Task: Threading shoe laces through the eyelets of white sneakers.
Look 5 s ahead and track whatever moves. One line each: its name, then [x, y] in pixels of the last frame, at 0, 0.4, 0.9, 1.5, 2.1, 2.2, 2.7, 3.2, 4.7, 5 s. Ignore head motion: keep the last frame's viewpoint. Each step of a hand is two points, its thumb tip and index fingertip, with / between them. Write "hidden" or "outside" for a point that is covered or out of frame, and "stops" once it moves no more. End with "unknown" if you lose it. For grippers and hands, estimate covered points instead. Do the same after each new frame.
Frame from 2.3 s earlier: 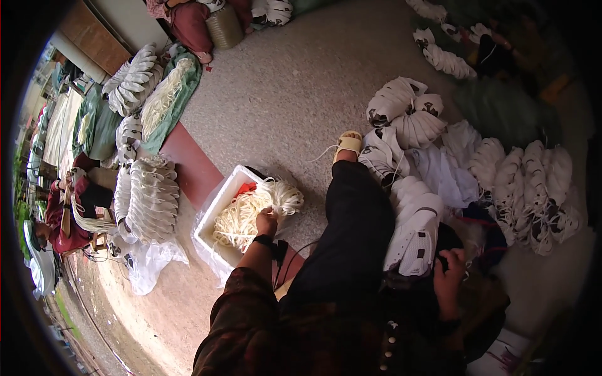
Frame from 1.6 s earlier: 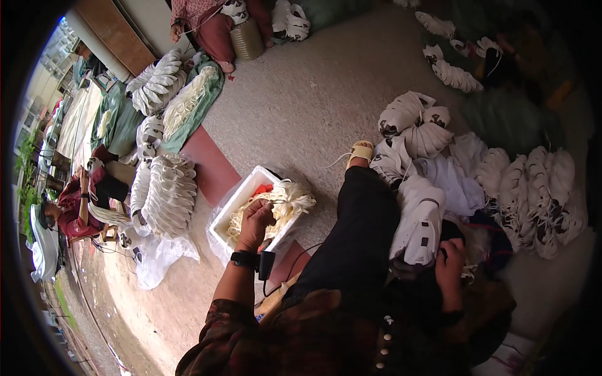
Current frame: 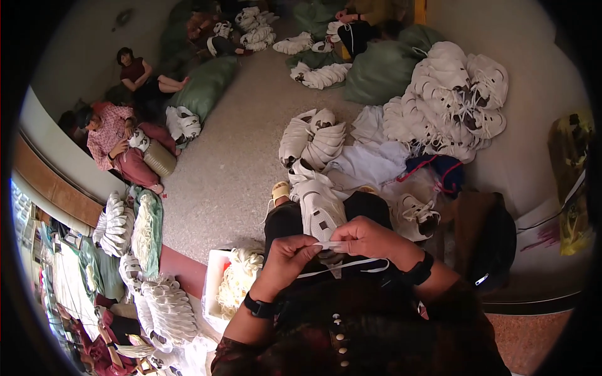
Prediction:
white shoelace: [327, 245] [292, 245] [319, 231] [271, 253] [265, 254] [264, 253] [266, 247] [266, 244] [322, 211] [321, 211]
left hand: [322, 251]/[325, 248] [246, 263]/[244, 263] [319, 234]/[320, 232] [317, 225]/[317, 226] [308, 219]/[307, 219] [308, 219]/[307, 219] [310, 215]/[310, 214] [313, 215]/[313, 215] [316, 216]/[312, 212] [301, 220]/[299, 219]
right hand: [333, 254]/[330, 244] [341, 233]/[342, 232] [325, 230]/[331, 228] [341, 217]/[343, 212] [324, 216]/[326, 212] [324, 217]/[325, 212] [322, 209]/[325, 209] [328, 216]/[330, 207] [334, 208]/[335, 202] [346, 197]/[343, 198]

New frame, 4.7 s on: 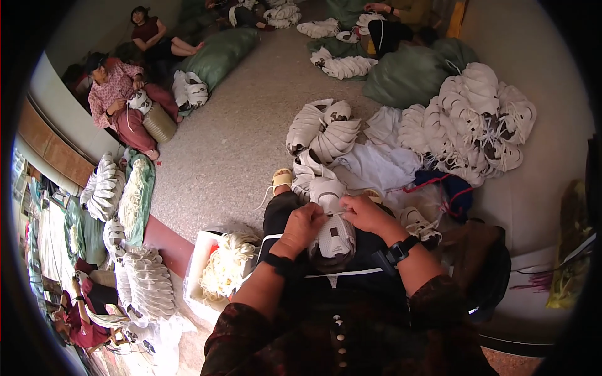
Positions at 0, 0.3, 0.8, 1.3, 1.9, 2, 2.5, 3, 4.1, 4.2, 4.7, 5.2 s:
white shoelace: [331, 214] [330, 214] [330, 217] [325, 213] [307, 223] [305, 223] [279, 222] [284, 221] [283, 220] [287, 220] [275, 214] [273, 208]
left hand: [325, 219]/[320, 214] [308, 220]/[306, 219] [184, 247]/[185, 247] [150, 293]/[150, 297] [284, 229]/[284, 235] [302, 234]/[301, 240] [324, 233]/[322, 238] [328, 235]/[333, 231] [334, 222]/[329, 225] [332, 243]/[328, 243] [301, 220]/[301, 222] [316, 212]/[315, 213]
right hand: [345, 214]/[346, 208] [358, 204]/[356, 204] [544, 165]/[544, 168] [435, 173]/[438, 176] [341, 205]/[349, 208] [339, 205]/[348, 207] [335, 206]/[340, 204] [340, 221]/[341, 217] [341, 217]/[342, 214] [345, 215]/[346, 213] [329, 223]/[327, 220] [332, 223]/[325, 213]

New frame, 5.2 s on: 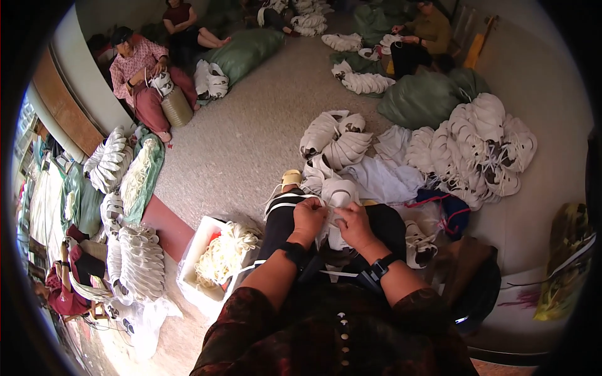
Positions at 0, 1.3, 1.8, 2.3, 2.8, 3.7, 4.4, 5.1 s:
white sneaker upper: [338, 213] [337, 211] [337, 208] [337, 209] [336, 211] [344, 218] [351, 213] [351, 213]
white shoelace: [285, 200] [329, 210] [335, 210] [334, 209] [329, 215] [369, 206] [355, 222] [347, 224]
left hand: [325, 210]/[324, 210] [329, 211]/[324, 211] [334, 213]/[330, 210] [330, 213]/[326, 214] [326, 214]/[328, 212] [332, 219]/[330, 213] [349, 236]/[350, 232] [344, 225]/[347, 223]
right hand: [338, 222]/[334, 211] [339, 219]/[334, 211] [342, 215]/[339, 212] [336, 216]/[337, 212] [336, 219]/[336, 214] [418, 203]/[410, 203] [359, 220]/[356, 222] [347, 230]/[347, 237]

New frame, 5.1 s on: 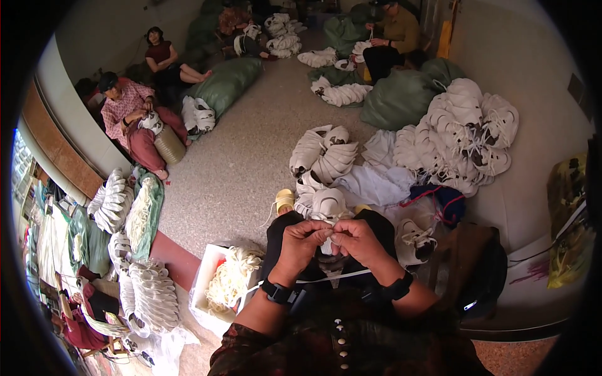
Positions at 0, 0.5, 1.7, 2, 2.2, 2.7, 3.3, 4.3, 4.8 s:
white sneaker upper: [329, 216] [329, 226] [333, 227] [336, 227] [332, 231] [328, 222] stops
white shoelace: [331, 230] [340, 208] [407, 213] [416, 208] [388, 217] [313, 251] [310, 250] [308, 259] [302, 273]
left hand: [328, 232]/[331, 229] [329, 250]/[333, 239] [326, 217]/[324, 212] [319, 204]/[319, 208] [322, 217]/[316, 209] [340, 244]/[336, 245] [351, 248]/[344, 247] [352, 249]/[342, 256] [357, 266]/[353, 262]
right hand: [332, 236]/[333, 242] [363, 176]/[364, 190] [565, 254]/[515, 221] [572, 256]/[527, 238] [563, 284]/[489, 261] [331, 208]/[332, 205] [339, 217]/[338, 217] [326, 216]/[338, 217] [334, 214]/[340, 216]

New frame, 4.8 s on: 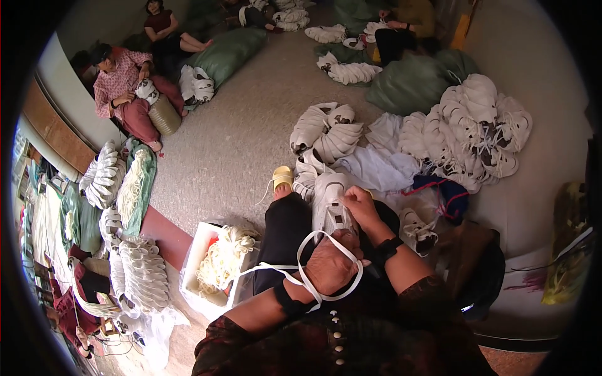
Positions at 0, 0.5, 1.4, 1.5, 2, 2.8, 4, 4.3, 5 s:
white shoelace: [303, 263] [311, 268] [311, 265] [313, 265] [318, 268] [318, 270] [326, 213] [335, 210] [332, 205]
left hand: [365, 262]/[360, 257] [369, 262]/[360, 260] [363, 253]/[355, 252] [364, 252]/[356, 251] [370, 265]/[363, 261] [373, 269]/[369, 261] [176, 250]/[187, 258] [218, 254]/[216, 255] [318, 207]/[313, 207]
right hand: [339, 200]/[345, 202] [339, 224]/[346, 216] [330, 217]/[343, 218] [334, 213]/[344, 214] [327, 219]/[342, 219] [341, 210]/[345, 212] [383, 206]/[386, 216] [411, 225]/[418, 225] [348, 207]/[348, 203]

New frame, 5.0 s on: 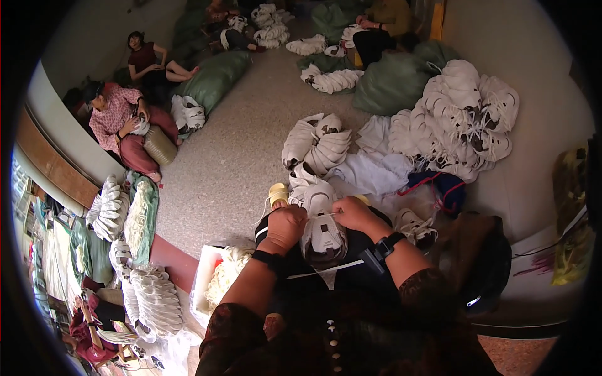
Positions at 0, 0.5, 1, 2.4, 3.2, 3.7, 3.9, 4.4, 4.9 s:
white sneaker upper: [322, 225] [320, 222] [323, 224] [321, 224] [324, 225] [323, 208] [320, 202] [323, 206] [320, 215]
white shoelace: [320, 215] [318, 217] [322, 215] [313, 220] [319, 218] [277, 221] [280, 219] stops
left hand: [306, 219]/[301, 220] [305, 226]/[301, 226] [281, 228]/[280, 226] [305, 231]/[302, 236] [310, 227]/[307, 230] [327, 223]/[325, 228] [334, 221]/[333, 219] [338, 221]/[336, 220] [312, 234]/[310, 235]
right hand: [336, 216]/[336, 212] [332, 232]/[337, 221] [358, 209]/[359, 210] [336, 220]/[344, 219] [336, 211]/[338, 212] [336, 213]/[338, 212] [335, 218]/[337, 215] [341, 217]/[341, 218] [325, 220]/[325, 219]

